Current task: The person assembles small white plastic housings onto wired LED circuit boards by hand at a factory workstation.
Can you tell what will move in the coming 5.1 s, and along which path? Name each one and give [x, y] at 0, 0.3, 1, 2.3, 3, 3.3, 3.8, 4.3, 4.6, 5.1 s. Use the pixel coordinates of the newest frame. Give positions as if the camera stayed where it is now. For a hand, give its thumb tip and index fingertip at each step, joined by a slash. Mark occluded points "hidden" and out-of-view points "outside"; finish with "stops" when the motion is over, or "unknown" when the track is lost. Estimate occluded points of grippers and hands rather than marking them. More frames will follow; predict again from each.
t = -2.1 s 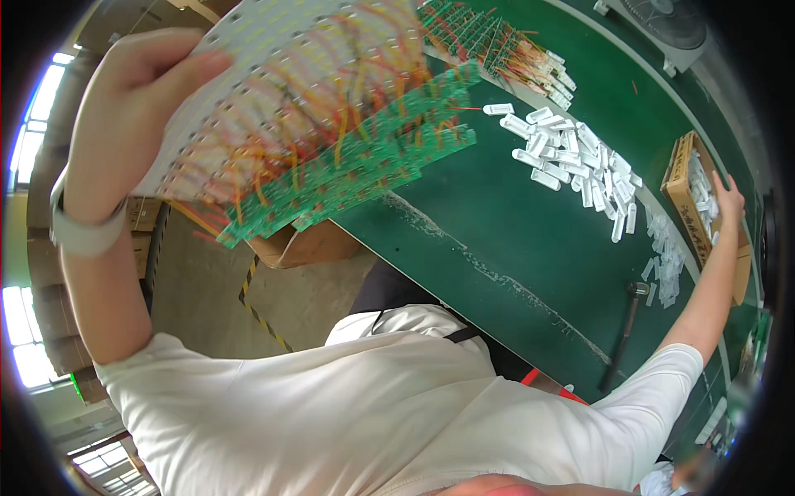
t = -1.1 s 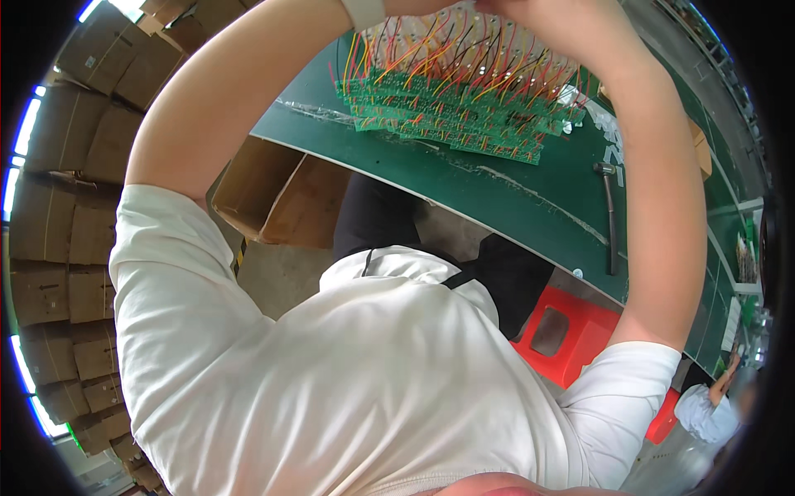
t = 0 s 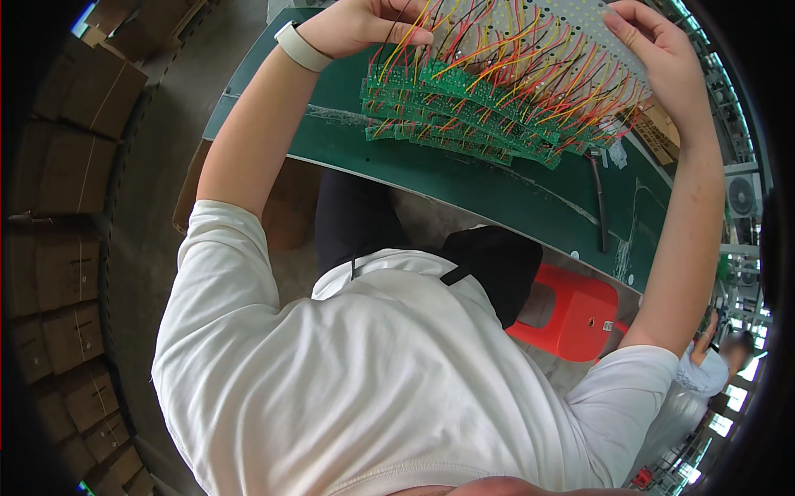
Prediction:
stack of wired LED circuit board panels: [503, 77] [511, 80] [483, 76] [485, 93] [478, 95] [477, 101] [491, 115] [487, 108] [460, 102] [461, 112]
left hand: [421, 45]/[434, 38] [459, 33]/[457, 37] [447, 31]/[441, 30] [449, 51]/[463, 46] [438, 44]/[439, 45] [449, 43]/[459, 38] [448, 58]/[455, 51] [435, 37]/[435, 33] [375, 32]/[379, 25] [401, 13]/[402, 17]
right hand: [602, 13]/[606, 24] [594, 25]/[595, 30] [551, 31]/[553, 21] [565, 43]/[564, 38] [540, 42]/[542, 32] [552, 56]/[549, 52] [538, 57]/[526, 46] [548, 79]/[549, 70] [505, 37]/[498, 13] [632, 75]/[637, 54]

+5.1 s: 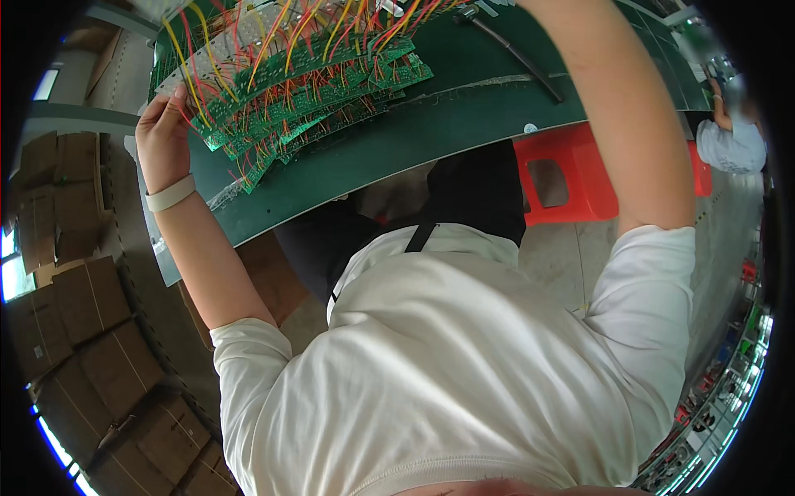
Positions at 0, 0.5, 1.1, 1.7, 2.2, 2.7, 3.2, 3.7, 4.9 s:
stack of wired LED circuit board panels: [304, 99] [294, 79] [296, 88] [271, 97] [279, 90] [279, 97] [280, 101] [299, 93] [277, 119]
wired LED strip with green circuit board: [317, 31] [654, 75] [598, 60] stops
left hand: [177, 92]/[183, 92] [171, 95]/[173, 99] [206, 81]/[208, 84] [184, 92]/[181, 62] [227, 95]/[228, 87] [231, 90]/[229, 81] [210, 100]/[215, 85] [220, 89]/[224, 85] [215, 96]/[217, 91]
right hand: outside outside [609, 4]/[619, 1] [273, 20]/[264, 9] [280, 11]/[267, 0] [288, 13]/[272, 19] [285, 14]/[280, 2] [261, 27]/[269, 21] [265, 76]/[250, 69]

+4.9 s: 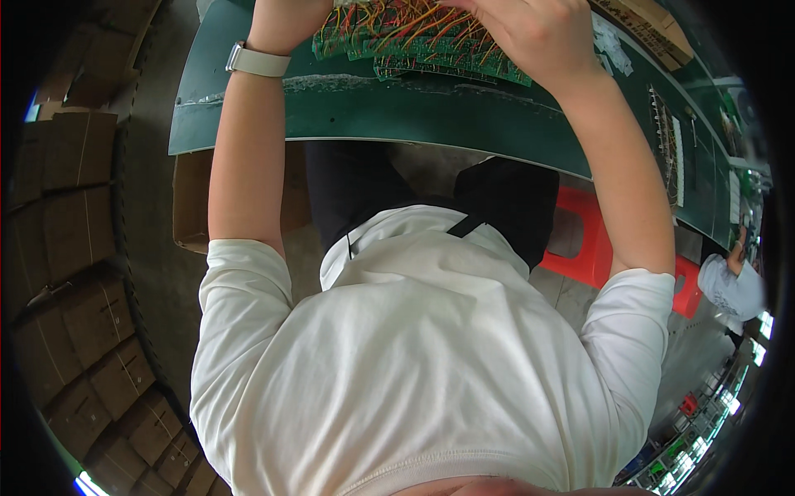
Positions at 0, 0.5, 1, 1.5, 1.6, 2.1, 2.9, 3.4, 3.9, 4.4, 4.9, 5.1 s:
stack of wired LED circuit board panels: [416, 35] [415, 22] [411, 30] [414, 39] [406, 42] [433, 28] [407, 34] [421, 19] [417, 25] [408, 28] [406, 32] [427, 37]
wired LED strip with green circuit board: hidden hidden hidden [689, 162] [677, 149] stops
left hand: outside outside outside [262, 15]/[266, 3] [258, 17]/[260, 5] outside [346, 16]/outside [352, 6]/outside outside [362, 1]/[364, 0] [350, 3]/outside outside

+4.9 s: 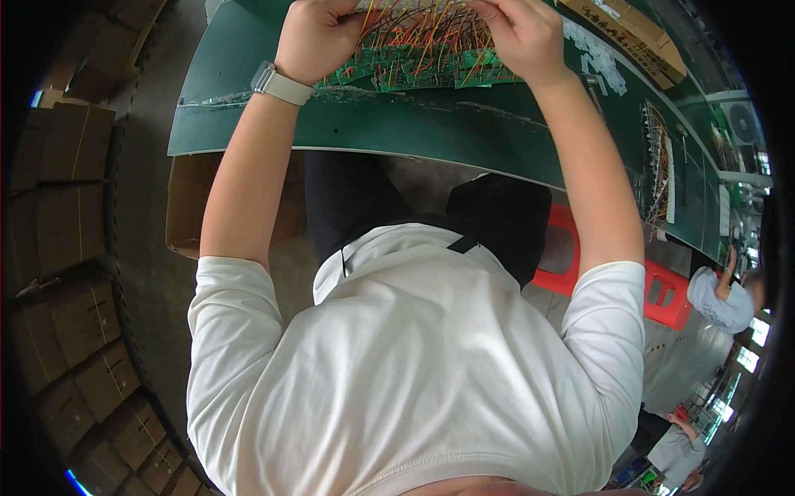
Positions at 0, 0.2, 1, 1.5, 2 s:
stack of wired LED circuit board panels: [416, 45] [436, 51] [421, 53] [385, 70] [402, 34]
left hand: [363, 13]/[376, 9] [373, 5]/[388, 1] [358, 15]/[364, 13] [322, 25]/[334, 10] [351, 12]/[350, 3]
right hand: outside outside [463, 13]/[462, 1] [416, 11]/[406, 11] [485, 37]/[479, 25]

